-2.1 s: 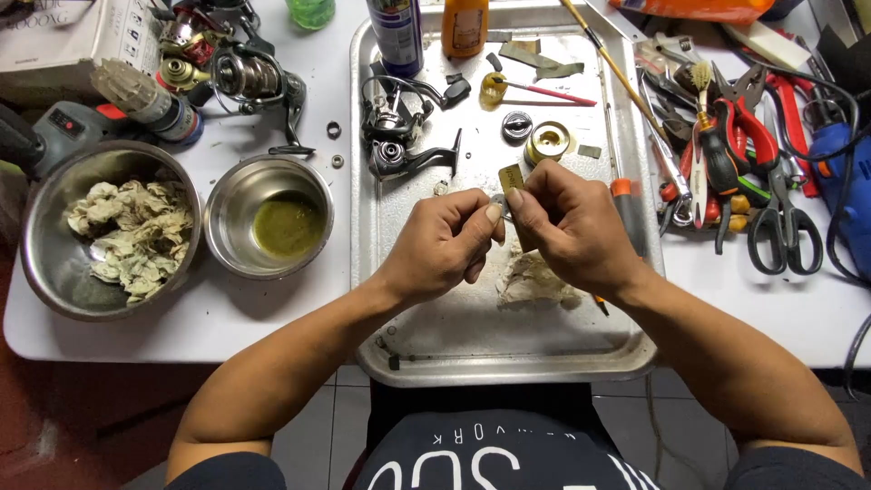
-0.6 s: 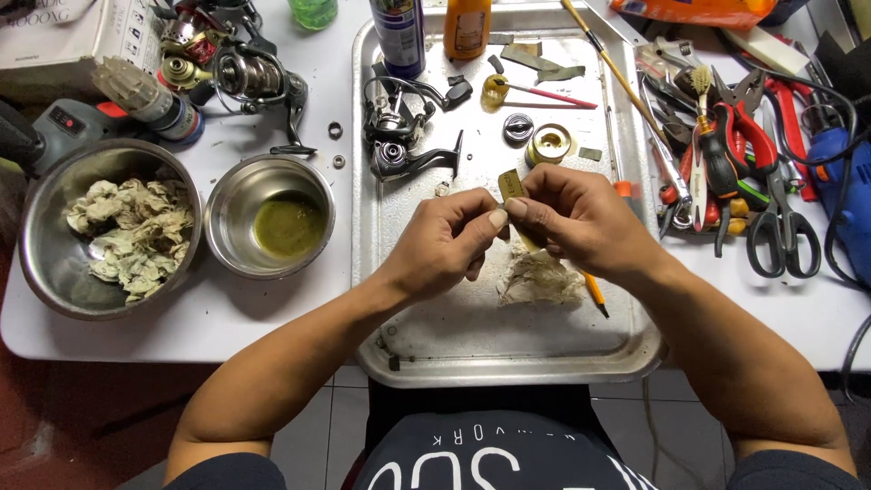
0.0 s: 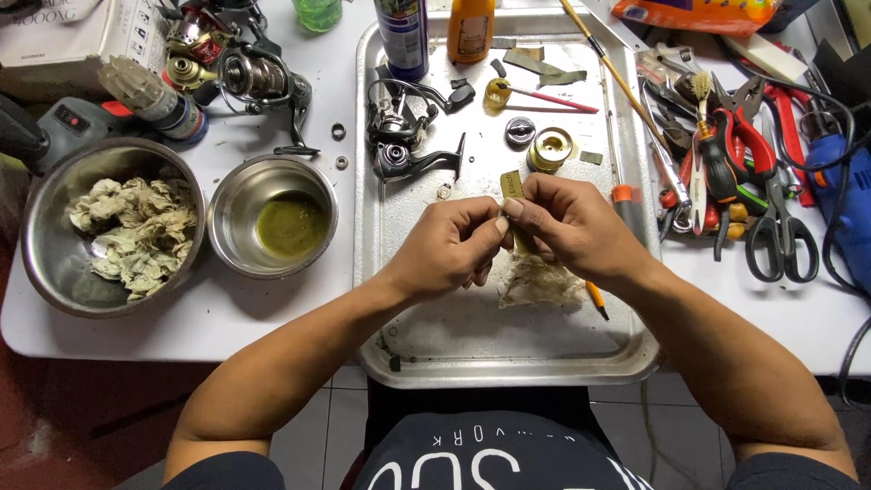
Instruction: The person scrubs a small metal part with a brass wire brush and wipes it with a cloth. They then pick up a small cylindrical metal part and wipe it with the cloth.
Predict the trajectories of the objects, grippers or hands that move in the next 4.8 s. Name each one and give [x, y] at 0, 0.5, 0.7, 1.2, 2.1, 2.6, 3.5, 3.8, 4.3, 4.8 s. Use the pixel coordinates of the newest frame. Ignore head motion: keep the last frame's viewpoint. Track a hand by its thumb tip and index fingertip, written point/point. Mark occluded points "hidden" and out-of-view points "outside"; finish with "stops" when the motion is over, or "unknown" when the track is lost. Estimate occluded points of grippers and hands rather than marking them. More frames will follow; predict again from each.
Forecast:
olive sandpaper strip: [516, 204] [517, 207] [519, 209] [522, 216] [529, 226] [522, 220] [542, 221] [519, 216] [521, 216] [525, 221]
small metal washer: [502, 214] [502, 209] [503, 208] [506, 213] [511, 223] [510, 225] [509, 228] [514, 233] hidden hidden
right hand: [509, 206]/[523, 230] [507, 202]/[516, 222] [509, 200]/[516, 221] [512, 214]/[521, 232] [518, 216]/[517, 226] [511, 220]/[526, 239] [537, 209]/[538, 213] [519, 219]/[525, 239] stops

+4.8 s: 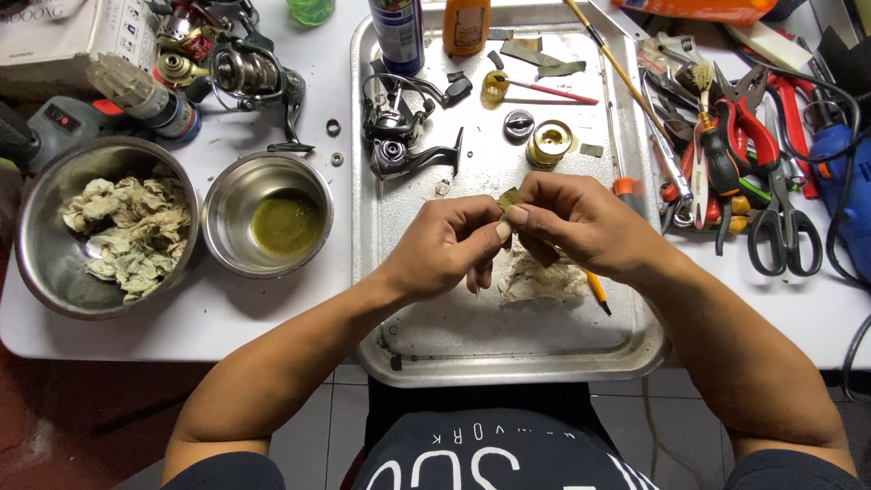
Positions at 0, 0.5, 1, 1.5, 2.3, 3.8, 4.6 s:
olive sandpaper strip: [521, 218] [522, 218] [519, 213] [516, 212] [507, 202] [514, 210] [503, 197]

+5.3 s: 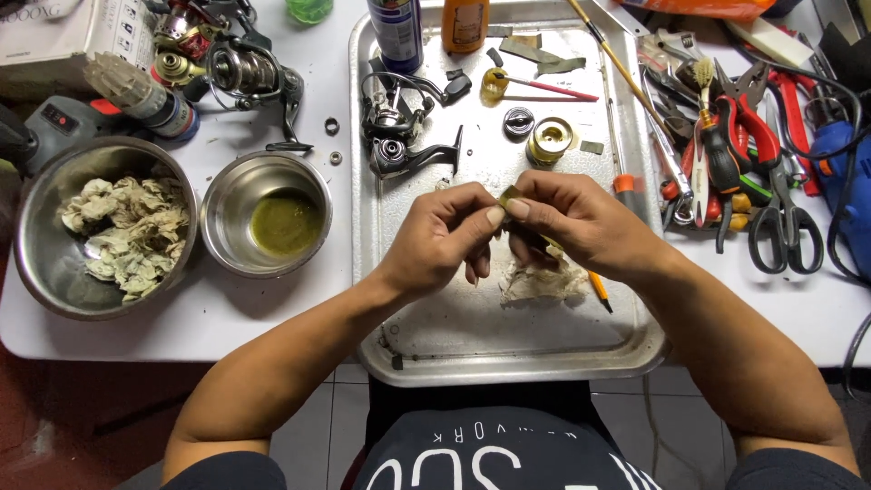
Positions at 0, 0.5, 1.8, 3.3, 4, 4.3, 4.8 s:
olive sandpaper strip: [510, 199] [515, 182] [514, 190] [500, 201] stops
left hand: [500, 212]/[506, 231] [491, 195]/[499, 217] [497, 204]/[498, 226] [512, 230]/[510, 243] stops
right hand: [511, 206]/[506, 231] [514, 194]/[508, 201] [519, 191]/[517, 217] [506, 201]/[516, 232] stops

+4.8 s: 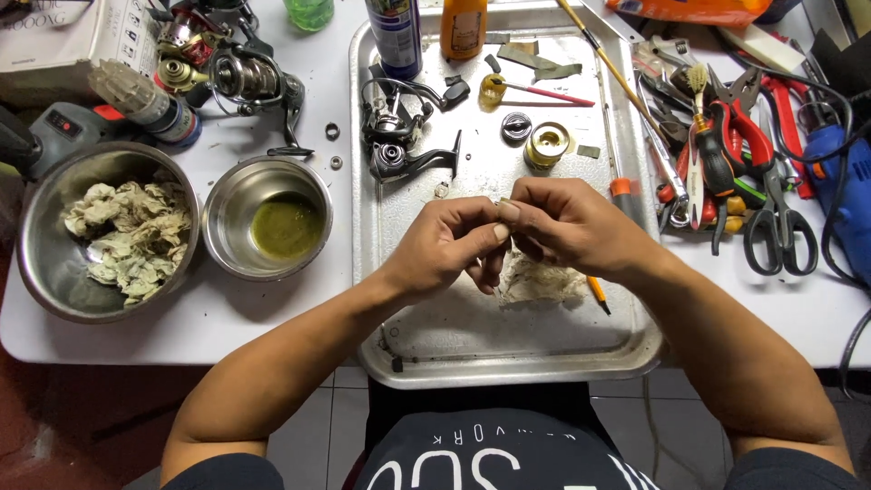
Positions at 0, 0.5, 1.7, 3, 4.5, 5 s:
olive sandpaper strip: [502, 208] [513, 217] [507, 215] [503, 211] hidden [521, 206]
left hand: [509, 226]/[513, 239] [509, 225]/[514, 242] [508, 229]/[512, 242] [504, 227]/[502, 246] [522, 268]/[508, 275] [510, 248]/[503, 261]
right hand: [505, 211]/[513, 239] [518, 218]/[508, 238] [510, 213]/[513, 243] [512, 213]/[517, 226] [502, 247]/[517, 257] [525, 213]/[531, 237]

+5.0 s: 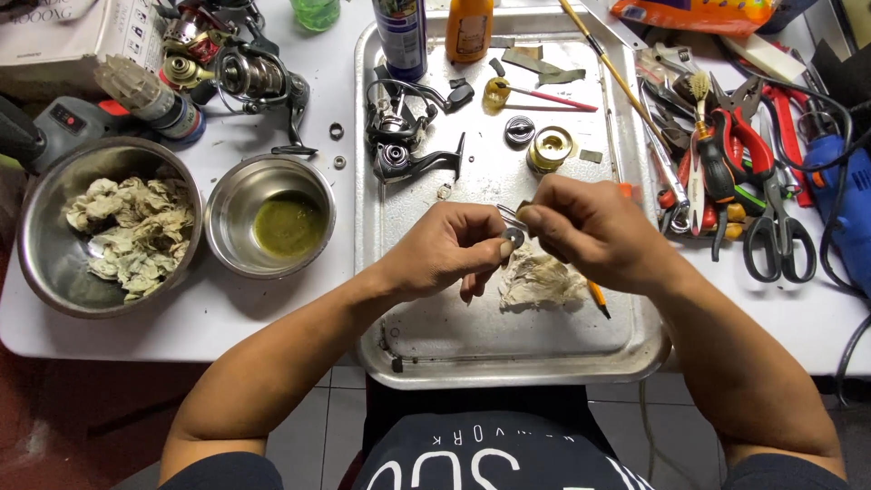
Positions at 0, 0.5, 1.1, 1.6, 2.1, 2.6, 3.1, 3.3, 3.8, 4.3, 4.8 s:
olive sandpaper strip: [524, 208] [510, 234] hidden hidden hidden [525, 229] [529, 217] [518, 228] [515, 235] [512, 244] [520, 230]
small metal washer: [513, 238] [512, 245] [516, 258] [520, 269] [518, 272] [510, 249] [507, 234] [508, 233] hidden hidden hidden
left hand: [513, 250]/[506, 262] [503, 253]/[500, 263] [508, 264]/[504, 275] [512, 277]/[501, 287] [513, 279]/[505, 289] [507, 257]/[497, 268] [507, 241]/[497, 263] [507, 240]/[501, 263] [513, 255]/[510, 268] stops
right hand: [528, 215]/[534, 239] [517, 229]/[532, 253] [509, 243]/[522, 257] [520, 257]/[528, 276] [515, 258]/[527, 275] [529, 225]/[530, 246] [533, 206]/[530, 231] [521, 221]/[530, 249] [508, 238]/[525, 261] [516, 242]/[524, 264] [512, 238]/[521, 257]

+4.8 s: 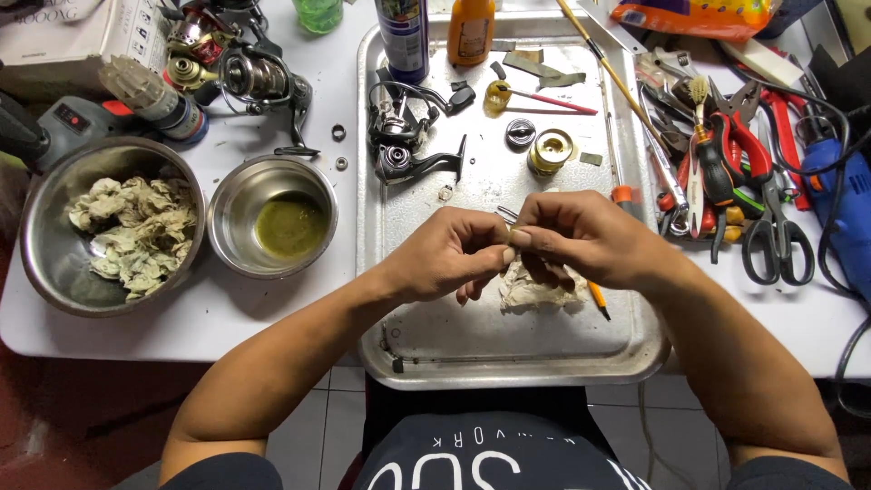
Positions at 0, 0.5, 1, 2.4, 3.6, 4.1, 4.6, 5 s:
olive sandpaper strip: [520, 231] [528, 217] hidden hidden [533, 192] [508, 212] [499, 210] [498, 208]
left hand: [511, 257]/[507, 270] [500, 223]/[499, 242] [509, 231]/[509, 249] [515, 226]/[514, 245] [504, 218]/[504, 242] [510, 228]/[509, 249] stops
right hand: [513, 239]/[522, 258] [538, 213]/[525, 221] [517, 225]/[518, 234] [506, 210]/[511, 231] [541, 187]/[530, 205] [511, 214]/[516, 232] [505, 213]/[511, 233] [507, 210]/[510, 229]

